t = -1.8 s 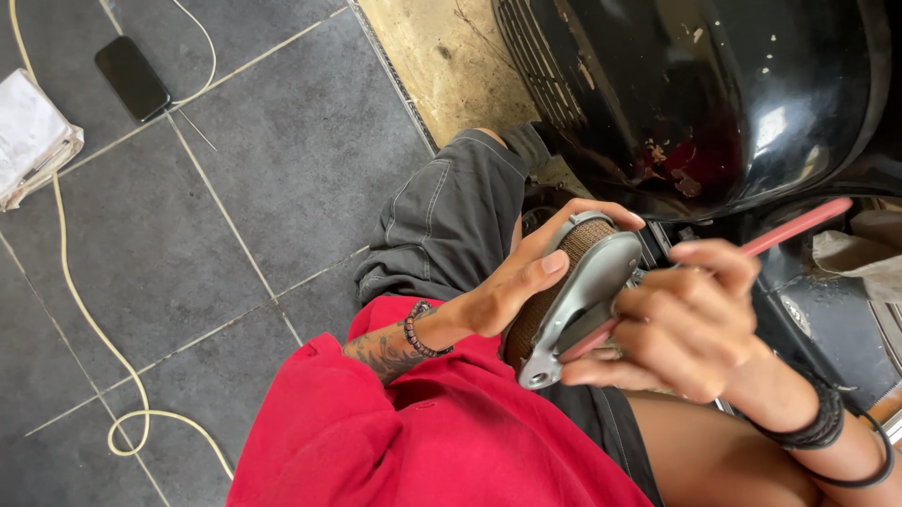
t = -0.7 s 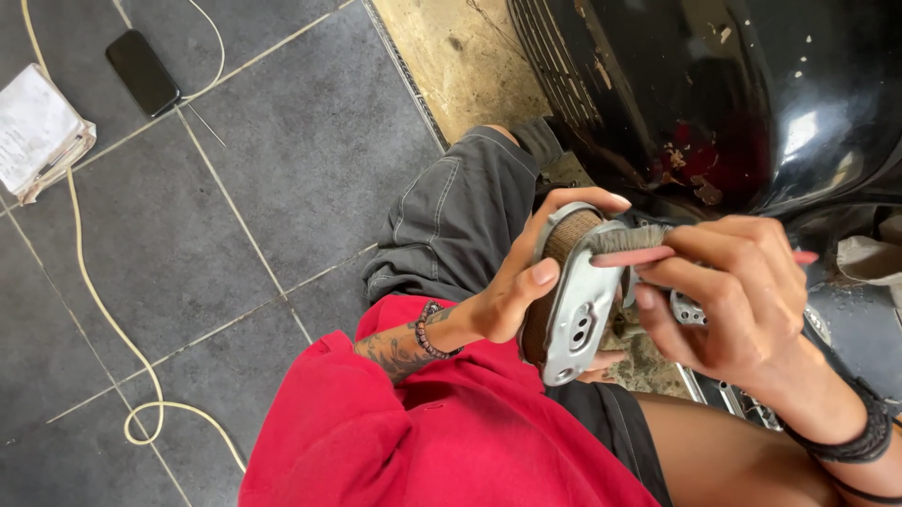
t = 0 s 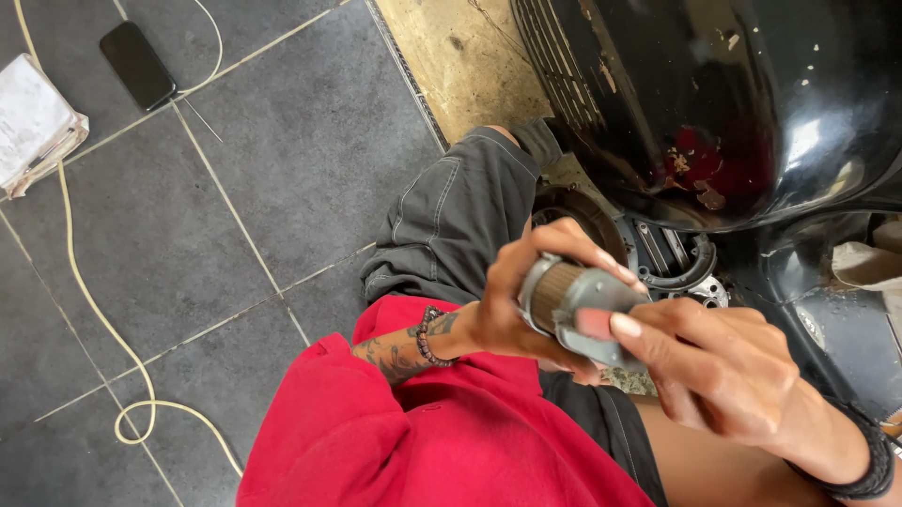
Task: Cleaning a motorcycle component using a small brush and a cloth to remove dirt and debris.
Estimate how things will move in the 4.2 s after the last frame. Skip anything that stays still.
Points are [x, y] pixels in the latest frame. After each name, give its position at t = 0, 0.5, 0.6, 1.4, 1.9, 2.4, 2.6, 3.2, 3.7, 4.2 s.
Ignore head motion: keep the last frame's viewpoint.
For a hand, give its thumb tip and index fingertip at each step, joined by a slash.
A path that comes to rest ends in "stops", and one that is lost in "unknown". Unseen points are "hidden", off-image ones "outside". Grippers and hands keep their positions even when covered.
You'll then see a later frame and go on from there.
oval metal air filter: [581, 308] [582, 305] [582, 304] [587, 287] [591, 284] [599, 295] [587, 268] [575, 275] [577, 284] [581, 284]
small pink-handled brush: [598, 324] [602, 295] [602, 294] [608, 275] [617, 255] [615, 254] [591, 303] [596, 294] [603, 302] [590, 312]
left hand: [598, 385]/[599, 266] [607, 369]/[585, 266] [607, 362]/[582, 264] [592, 344]/[571, 245] [594, 337]/[575, 236] [597, 344]/[588, 248] [589, 326]/[570, 225] [577, 337]/[563, 229] [588, 348]/[576, 241] [599, 351]/[585, 250]
right hand: [641, 343]/[627, 323] [655, 323]/[632, 297] [661, 325]/[629, 294] [675, 312]/[634, 283] [675, 292]/[639, 255] [674, 287]/[641, 257] [654, 334]/[617, 307] [664, 328]/[622, 297] [664, 327]/[630, 303] [651, 332]/[617, 312]

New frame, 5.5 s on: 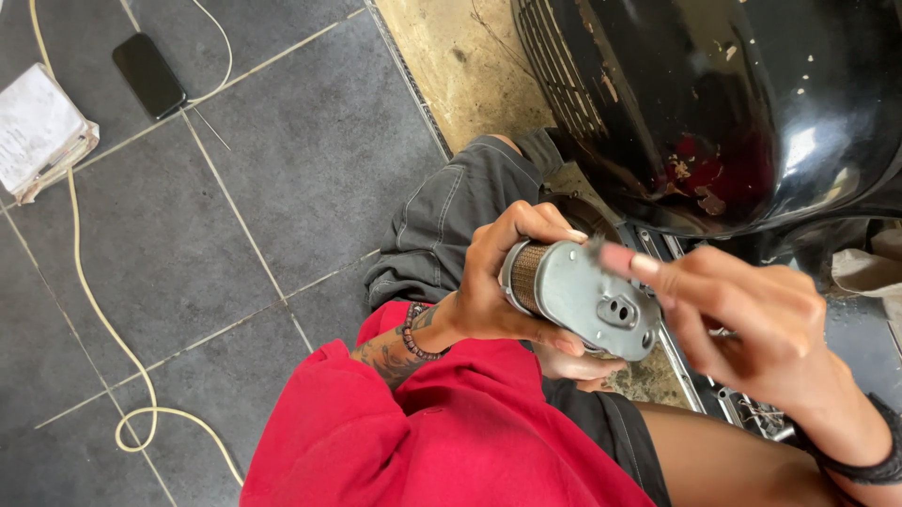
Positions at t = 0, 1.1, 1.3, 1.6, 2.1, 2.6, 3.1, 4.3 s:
oval metal air filter: [582, 296] [627, 304] [570, 280] [542, 278] [547, 277] [578, 284] [584, 285] [554, 259]
small pink-handled brush: [619, 259] [720, 251] [679, 290] [618, 285] [616, 281] [590, 322] [589, 318] [626, 260]
left hand: [576, 348]/[563, 246] [565, 372]/[640, 268] [555, 344]/[599, 255] [557, 323]/[540, 236] [563, 329]/[548, 238] [584, 330]/[598, 248] [595, 341]/[603, 254] [573, 315]/[550, 221]
right hand: [672, 291]/[646, 264] [716, 294]/[757, 238] [695, 301]/[711, 277] [683, 297]/[646, 283] [685, 305]/[646, 277] [658, 344]/[620, 315] [654, 343]/[618, 315] [691, 294]/[657, 257]

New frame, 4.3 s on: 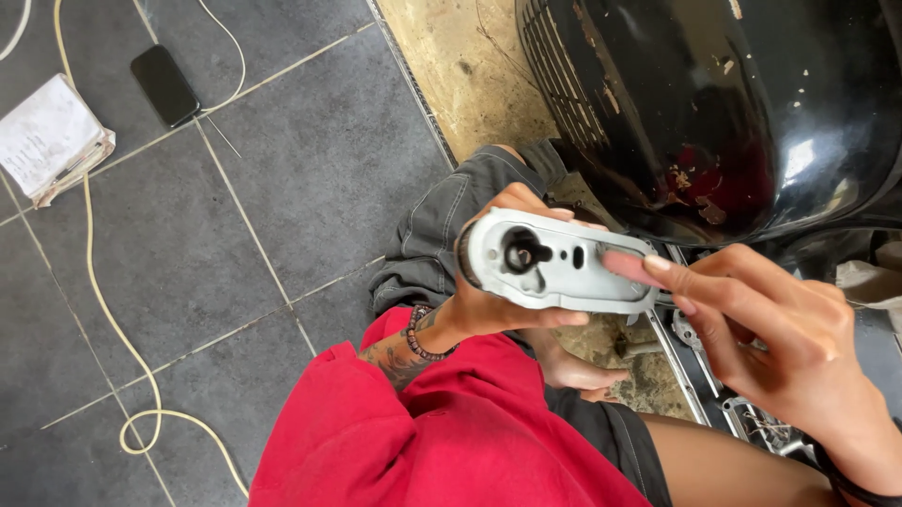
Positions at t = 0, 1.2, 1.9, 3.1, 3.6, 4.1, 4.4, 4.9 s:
oval metal air filter: [558, 262] [575, 266] [572, 267] [584, 287] [574, 275] [596, 297] [590, 283] [598, 300]
small pink-handled brush: [629, 265] [645, 260] [632, 271] [627, 281] [621, 282] [636, 307] [644, 319] [653, 310]
left hand: [576, 317]/[554, 224] [589, 319]/[569, 221] [586, 323]/[573, 225] [592, 331]/[590, 241] [591, 338]/[576, 231] [594, 333]/[613, 233] [596, 304]/[603, 229] [591, 366]/[619, 257]
right hand: [693, 299]/[659, 261] [711, 295]/[671, 254] [701, 307]/[663, 269] [661, 308]/[655, 279] [666, 317]/[647, 280] [672, 336]/[643, 303] [672, 336]/[632, 308] [673, 326]/[678, 295]

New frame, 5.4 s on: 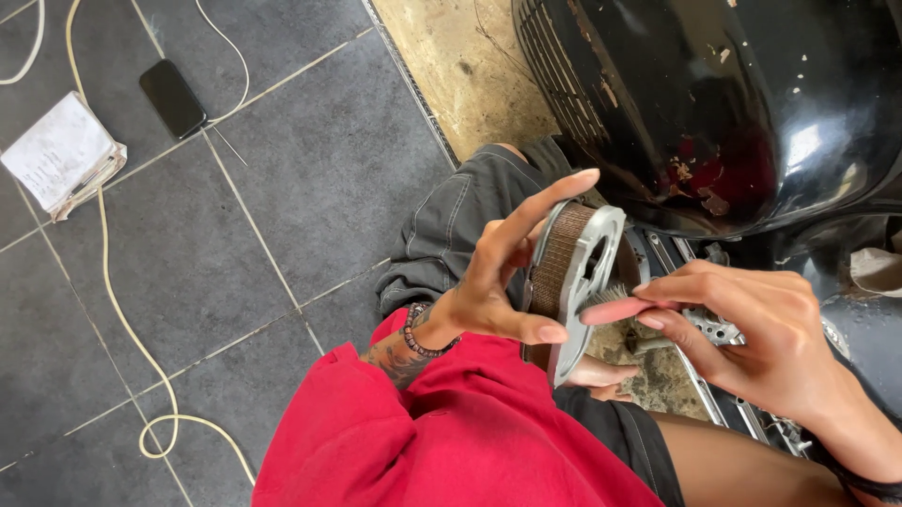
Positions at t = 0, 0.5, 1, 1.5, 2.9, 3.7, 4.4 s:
oval metal air filter: [574, 289] [577, 293] [565, 309] [573, 312] [537, 278] [552, 256] [545, 269]
small pink-handled brush: [620, 307] [649, 287] [681, 281] [667, 284] [601, 307] [635, 275] [632, 264]
left hand: [561, 336]/[581, 180] [567, 309]/[613, 188] [545, 296]/[621, 221] [559, 309]/[628, 227] [503, 275]/[558, 167] [540, 311]/[527, 131] [548, 328]/[539, 228]
right hand: [650, 324]/[654, 297] [674, 286]/[684, 276] [711, 282]/[726, 270] [695, 280]/[706, 271] [638, 320]/[635, 306] [665, 304]/[655, 272] [683, 296]/[662, 257]

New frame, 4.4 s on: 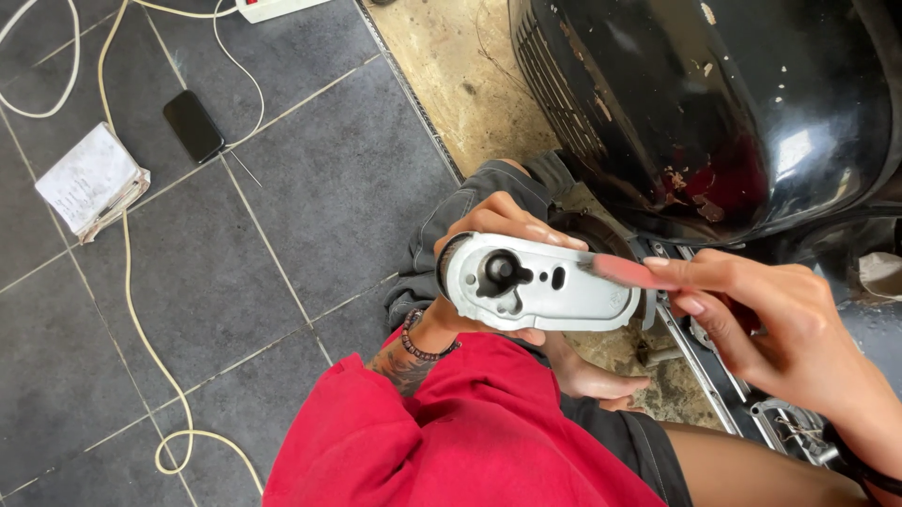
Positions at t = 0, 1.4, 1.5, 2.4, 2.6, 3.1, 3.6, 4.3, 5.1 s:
oval metal air filter: [541, 282] [559, 306] [560, 304] [560, 314] [565, 317] [567, 321] [571, 320] [576, 300] [588, 303]
small pink-handled brush: [631, 273] [620, 343] [634, 293] [632, 311] [636, 301] [627, 320] [622, 351] [633, 287] [617, 289]
left hand: [546, 340]/[534, 243] [563, 349]/[559, 268] [569, 347]/[562, 265] [565, 362]/[563, 277] [568, 360]/[563, 281] [571, 367]/[568, 286] [581, 356]/[575, 289] [584, 347]/[581, 263] [600, 347]/[593, 261]
right hand: [683, 304]/[660, 266] [665, 359]/[662, 351] [679, 317]/[667, 299] [683, 333]/[678, 324] [687, 324]/[679, 312] [678, 342]/[670, 333] [668, 364]/[667, 356] [681, 315]/[698, 317] [663, 313]/[673, 298]

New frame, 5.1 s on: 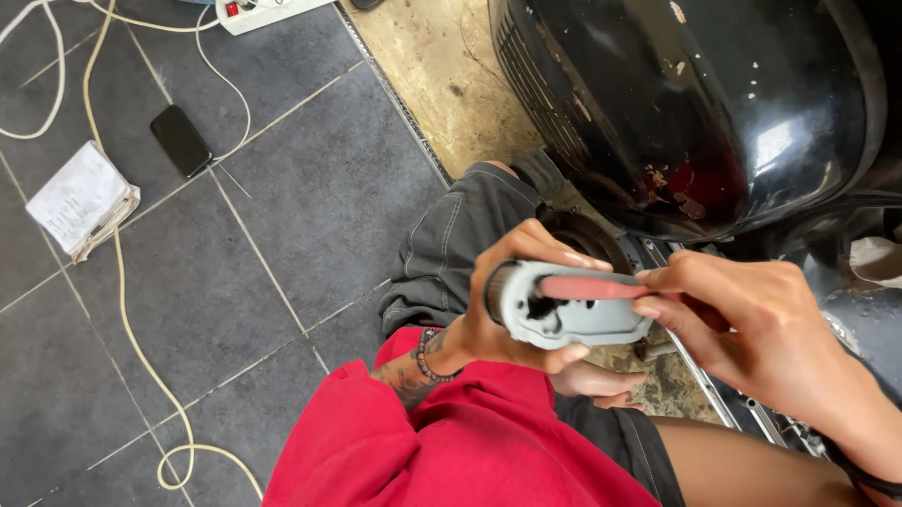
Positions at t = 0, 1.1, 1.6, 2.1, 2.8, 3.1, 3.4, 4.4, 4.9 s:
oval metal air filter: [568, 304] [554, 335] [536, 348] [536, 338] [542, 323] [544, 313] [544, 306] [539, 284] [525, 268]
small pink-handled brush: [599, 289] [585, 316] [577, 336] [575, 328] [569, 311] [557, 324] [565, 300] [549, 356] [607, 277]
left hand: [583, 347]/[570, 263] [527, 383]/[555, 255] [546, 293]/[601, 277] [538, 302]/[592, 276] [523, 290]/[578, 242] [514, 261]/[571, 211] [523, 243]/[593, 209] [511, 220]/[570, 183] [495, 312]/[487, 156]
right hand: [645, 310]/[654, 295] [631, 337]/[609, 309] [606, 318]/[604, 313] [602, 305]/[605, 306] [594, 310]/[605, 296] [586, 326]/[590, 319] [595, 312]/[606, 312] [577, 363]/[582, 346] [626, 300]/[633, 262]

